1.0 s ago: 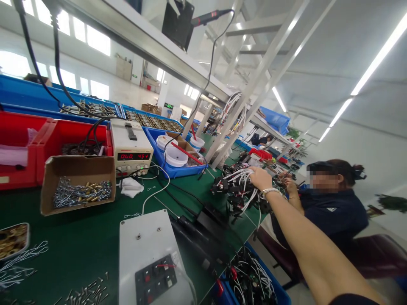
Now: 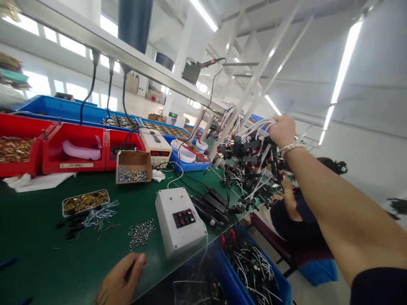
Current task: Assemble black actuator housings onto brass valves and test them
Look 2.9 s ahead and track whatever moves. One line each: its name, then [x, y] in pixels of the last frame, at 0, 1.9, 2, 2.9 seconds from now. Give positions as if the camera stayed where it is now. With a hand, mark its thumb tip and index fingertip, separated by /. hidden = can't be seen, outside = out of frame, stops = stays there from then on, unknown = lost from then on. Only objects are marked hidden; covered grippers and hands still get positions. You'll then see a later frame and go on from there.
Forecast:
left hand: [142, 255]/[144, 265] [56, 292]/[67, 283] outside/[65, 300] unknown

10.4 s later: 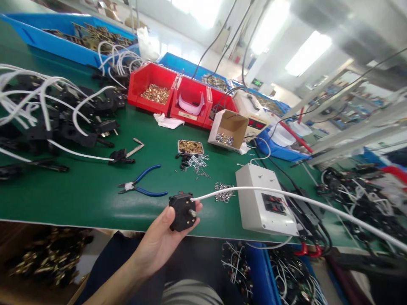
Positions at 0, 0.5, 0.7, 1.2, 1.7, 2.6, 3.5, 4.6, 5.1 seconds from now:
black actuator housing with white cable: [182, 212] [184, 213] [188, 218] [203, 237] [203, 229] [199, 200] [233, 239] [236, 243] [244, 242]
left hand: [174, 202]/[188, 198] [169, 199]/[187, 199] [171, 203]/[194, 205] [187, 233]/[206, 224] [188, 230]/[200, 211] [189, 202]/[187, 199] [223, 238]/[230, 223] unknown

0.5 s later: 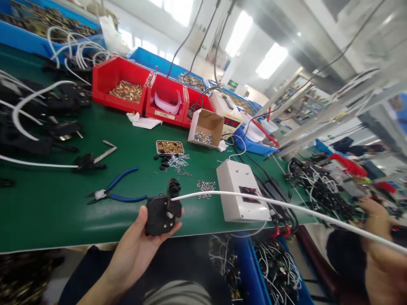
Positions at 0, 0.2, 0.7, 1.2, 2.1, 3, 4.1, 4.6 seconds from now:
black actuator housing with white cable: [163, 215] [165, 220] [178, 236] [180, 228] [177, 200] [211, 233] [216, 236] [222, 233]
left hand: [145, 203]/[165, 200] [145, 207]/[172, 206] [160, 235]/[183, 223] [165, 231]/[178, 210] [166, 203]/[165, 201] [202, 234]/[208, 218] unknown

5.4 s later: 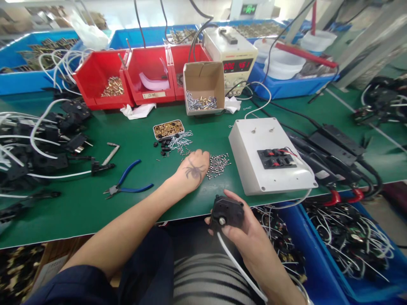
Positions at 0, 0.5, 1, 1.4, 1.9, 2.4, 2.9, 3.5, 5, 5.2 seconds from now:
black actuator housing with white cable: [228, 213] [225, 214] [225, 212] [226, 213] [225, 213] [228, 212] [229, 204] [231, 203] [225, 204] [224, 205]
left hand: [201, 163]/[207, 166] [211, 203]/[219, 209] [209, 186]/[211, 190] [203, 173]/[207, 176] [215, 202]/[224, 208] [228, 217]/[224, 224] [197, 170]/[204, 175] [214, 214]/[221, 223] [224, 220]/[221, 232] [226, 225]/[217, 236]
right hand: [219, 221]/[224, 194] [219, 221]/[222, 192] [218, 220]/[221, 194] [219, 220]/[222, 195] [219, 221]/[219, 194] [214, 221]/[219, 194] [223, 212]/[226, 191] [224, 209]/[227, 189] [219, 213]/[219, 190] [218, 214]/[218, 191]

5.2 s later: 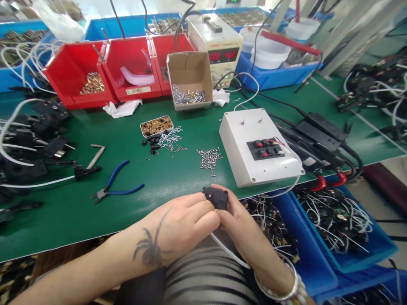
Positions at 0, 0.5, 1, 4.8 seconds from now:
black actuator housing with white cable: [216, 199] [211, 202] [184, 188] [178, 185]
left hand: [217, 219]/[210, 231] [208, 213]/[206, 186] [189, 189]/[181, 177] [183, 186]/[182, 171]
right hand: [211, 208]/[210, 186] [211, 211]/[207, 186] [319, 178]/[321, 173] unknown

